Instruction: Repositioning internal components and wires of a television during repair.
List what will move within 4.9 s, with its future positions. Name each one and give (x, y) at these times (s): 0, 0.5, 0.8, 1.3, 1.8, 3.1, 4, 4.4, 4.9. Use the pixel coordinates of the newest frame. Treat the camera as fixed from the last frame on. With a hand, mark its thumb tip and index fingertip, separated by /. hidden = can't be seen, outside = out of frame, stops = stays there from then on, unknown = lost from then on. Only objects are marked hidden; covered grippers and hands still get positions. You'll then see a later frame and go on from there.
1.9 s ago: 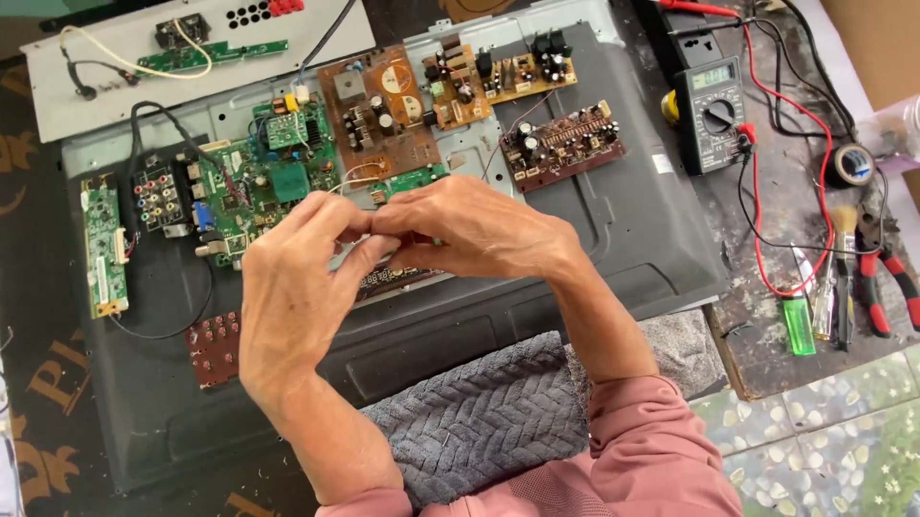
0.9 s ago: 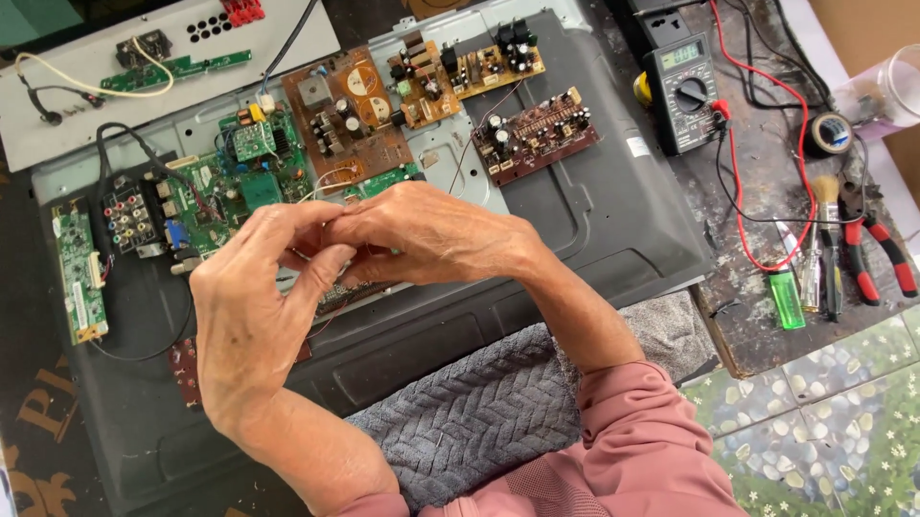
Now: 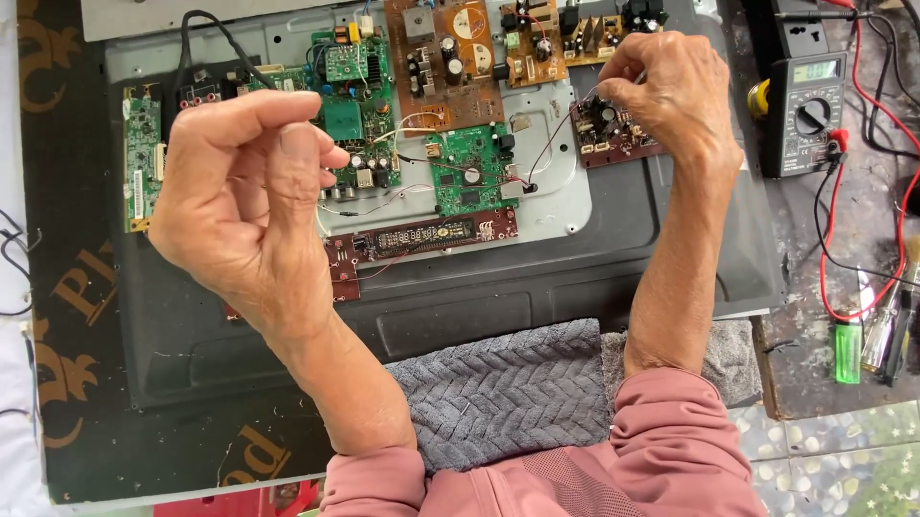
thin red and white wire: (556, 131) (552, 135) (551, 135) (556, 127) (547, 114) (555, 127) (545, 128) (545, 130) (551, 132)
left hand: (291, 119)/(301, 112) (300, 128)/(310, 113) (296, 127)/(312, 116) (344, 105)/(353, 105) (339, 110)/(351, 108) (338, 115)/(343, 132) (322, 117)/(336, 141) (306, 119)/(324, 144) (313, 120)/(328, 144)
right hand: (607, 87)/(605, 86) (600, 94)/(601, 94) (591, 97)/(602, 97) (631, 78)/(619, 75) (683, 21)/outside (641, 57)/(607, 60) (604, 63)/(600, 60) (604, 70)/(604, 61) (611, 61)/(624, 60)

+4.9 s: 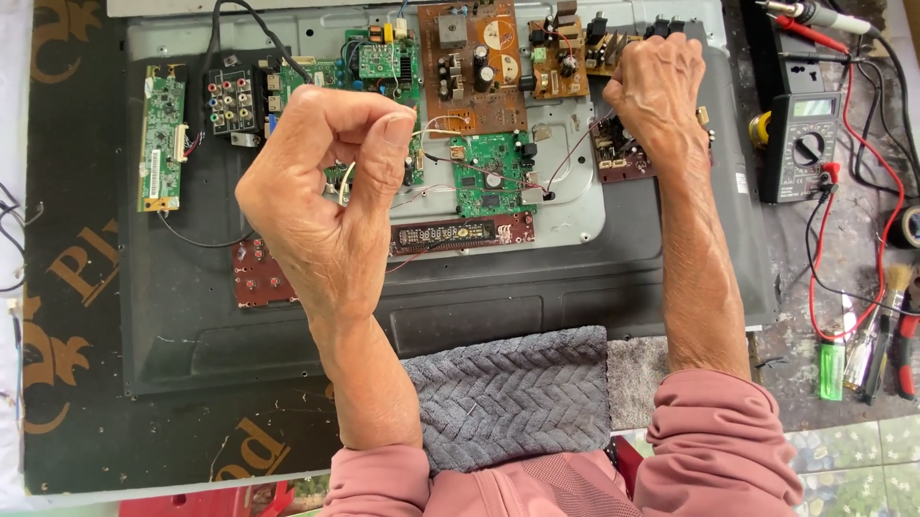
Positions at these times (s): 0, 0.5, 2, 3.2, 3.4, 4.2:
yellow circuit board with black jacks: (615, 49) (615, 49) (637, 72) (632, 81) stops
thin red and white wire: (578, 145) (563, 150) (563, 150) (531, 194) (523, 186) (548, 172)
left hand: (397, 109)/(400, 134) (362, 118)/(376, 137) (393, 125)/(399, 147) (556, 209)/(530, 181) (536, 191)/(506, 197) (327, 103)/(322, 94)
right hand: (623, 86)/(636, 87) (775, 265)/(797, 267) (658, 93)/(643, 42) (544, 184)/(552, 178) (528, 186)/(536, 179) (545, 143)/(546, 140)

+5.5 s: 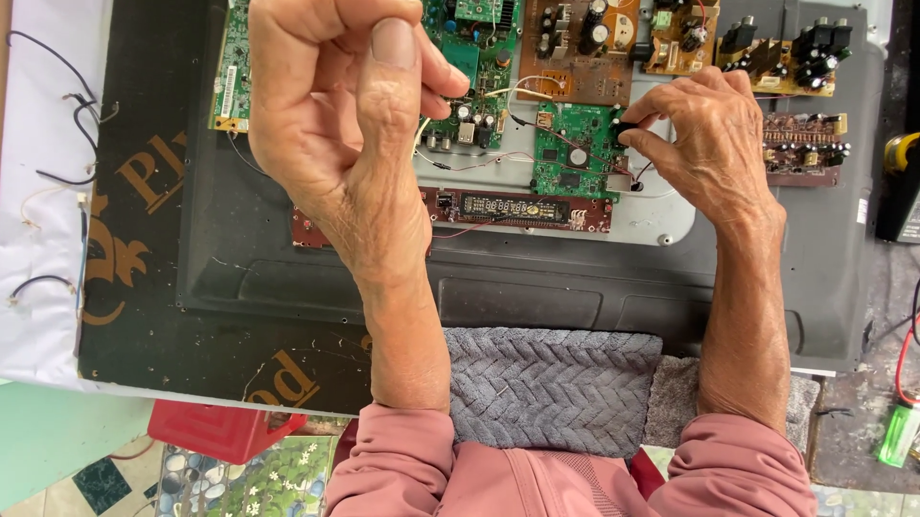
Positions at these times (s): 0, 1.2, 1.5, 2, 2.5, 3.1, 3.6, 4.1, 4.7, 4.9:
thin red and white wire: (643, 169) (672, 138) stops
left hand: (385, 38)/(396, 24) (251, 54)/(275, 48) (358, 74)/(373, 64) (634, 143)/(623, 133) (661, 142)/(643, 120) (376, 37)/(389, 42) (354, 63)/(350, 40) (405, 75)/(394, 64) (662, 103)/(669, 127) (555, 48)/(563, 68)
right hand: (625, 137)/(630, 118) (572, 146)/(585, 140) (522, 221)/(522, 199) (510, 199)/(498, 166) (509, 181)/(496, 124) (574, 144)/(585, 129) unknown

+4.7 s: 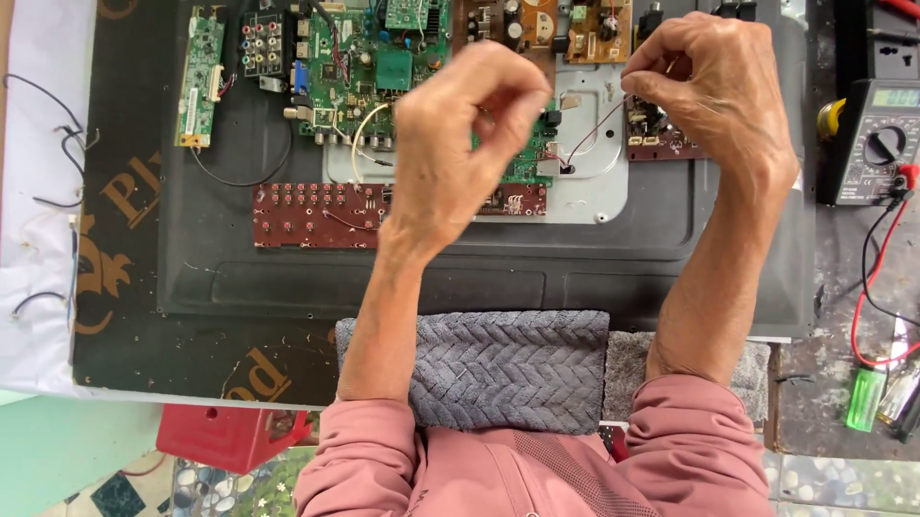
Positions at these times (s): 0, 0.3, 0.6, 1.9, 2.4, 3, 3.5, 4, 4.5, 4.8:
thin red and white wire: (599, 125) (599, 125) (599, 125) (582, 140) (581, 139) (586, 139) (604, 120) stops
left hand: (525, 88)/(533, 108) (430, 48)/(439, 65) (413, 65)/(418, 76) (444, 102)/(451, 105) (451, 116)/(448, 97) (449, 113)/(448, 90) (448, 107)/(449, 88) (450, 101)/(454, 87) stops
right hand: (631, 81)/(628, 79) (627, 66)/(625, 62) (598, 64)/(597, 61) (555, 83)/(551, 83) (561, 81)/(557, 77) (580, 87)/(574, 82) (650, 32)/(642, 33) (720, 22)/(714, 18) (683, 34)/(692, 3) (751, 31)/(760, 10)

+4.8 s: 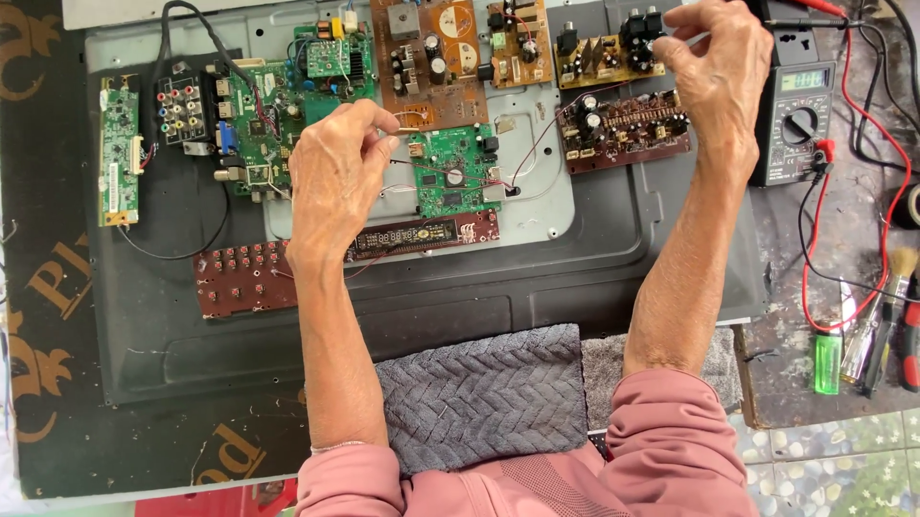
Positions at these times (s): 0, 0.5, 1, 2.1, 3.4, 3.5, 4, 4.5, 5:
yellow circuit board with black jacks: (609, 55) (617, 55) (610, 56) (588, 55) stops
thin red and white wire: (539, 139) (539, 139) (539, 139) (539, 139) (528, 159) stops
left hand: (388, 142)/(392, 134) (389, 141)/(394, 132) (387, 139)/(393, 131) (353, 136)/(361, 149) (256, 113)/(268, 112) (241, 116)/(254, 111) (242, 121)/(248, 109) (263, 119)/(262, 116) (204, 120)/(211, 108)
right hand: (658, 42)/(662, 22) (651, 49)/(659, 19) (643, 51)/(665, 20) (588, 66)/(586, 73) (496, 126)/(486, 114) (495, 124)/(485, 113) (497, 127)/(485, 115) (496, 126)/(486, 117) (496, 124)/(487, 109)

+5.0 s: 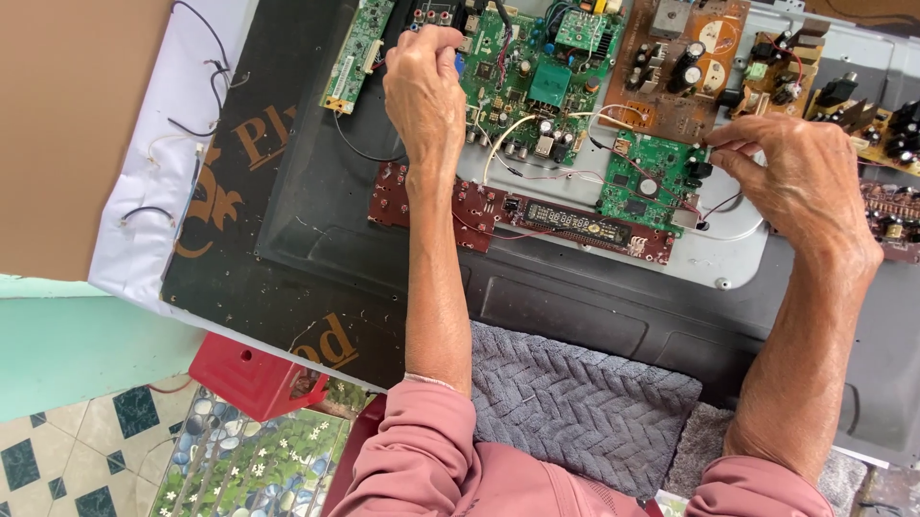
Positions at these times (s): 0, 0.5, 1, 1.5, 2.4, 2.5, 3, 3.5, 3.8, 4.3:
left hand: (448, 49)/(459, 40) (416, 10)/outside (490, 29)/(503, 33) (490, 49)/(497, 44) (502, 46)/(505, 43) (511, 53)/(513, 53) (524, 65)/(515, 60) (525, 75)/(514, 59) stops
right hand: (713, 156)/(710, 137) (717, 148)/(706, 137) (715, 152)/(707, 140) (729, 143)/(708, 138) stops

